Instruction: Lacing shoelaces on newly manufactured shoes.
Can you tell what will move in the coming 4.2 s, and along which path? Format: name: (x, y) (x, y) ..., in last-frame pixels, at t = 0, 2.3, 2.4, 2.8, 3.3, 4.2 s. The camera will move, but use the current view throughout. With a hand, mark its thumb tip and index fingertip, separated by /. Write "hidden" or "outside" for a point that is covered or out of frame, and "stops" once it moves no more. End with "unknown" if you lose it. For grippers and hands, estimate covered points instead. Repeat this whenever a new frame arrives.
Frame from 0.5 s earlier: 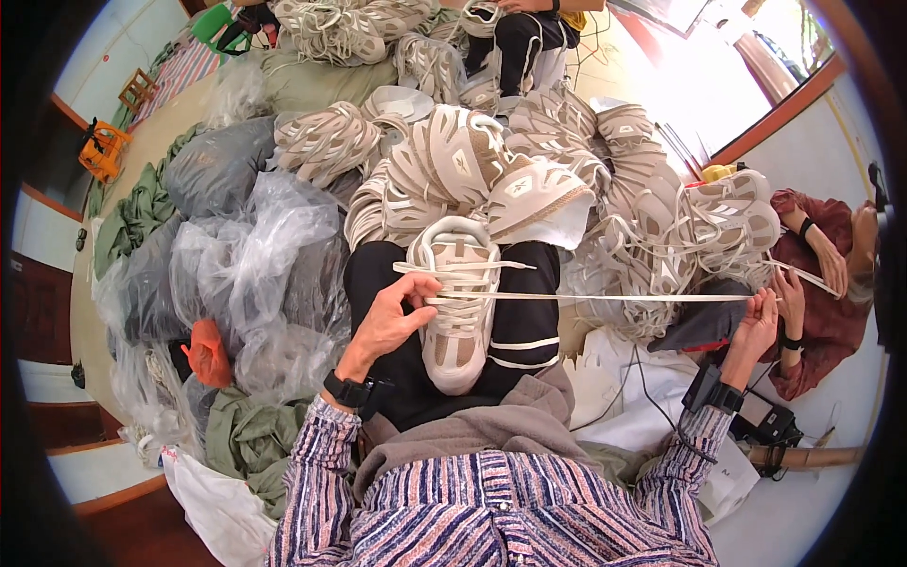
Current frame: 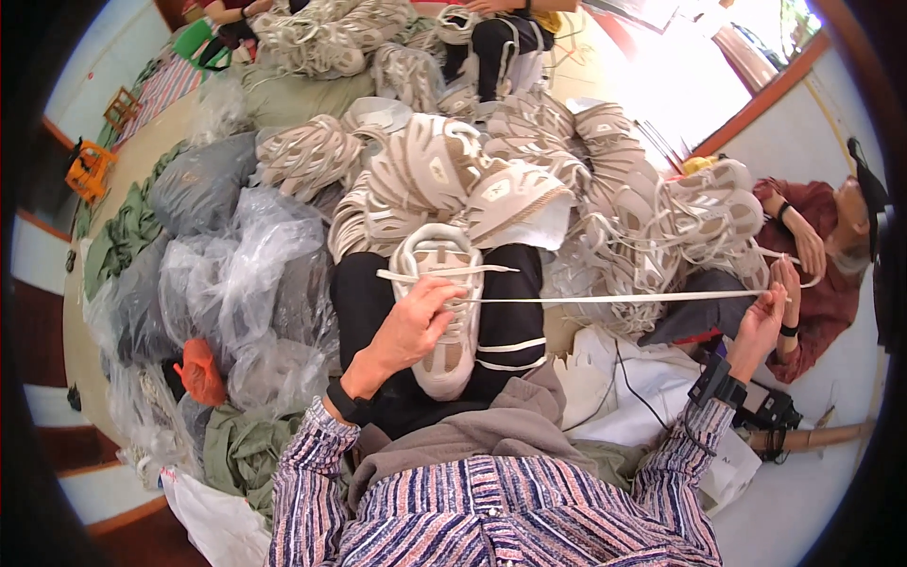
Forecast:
white shoelace: (602, 299) hidden (230, 272) (333, 341) (319, 348) hidden
right hand: (784, 293)/(781, 284) (679, 353)/(673, 352) (659, 357)/(653, 352) (574, 370)/(571, 361) (549, 355)/(544, 350) (458, 402)/(440, 398)

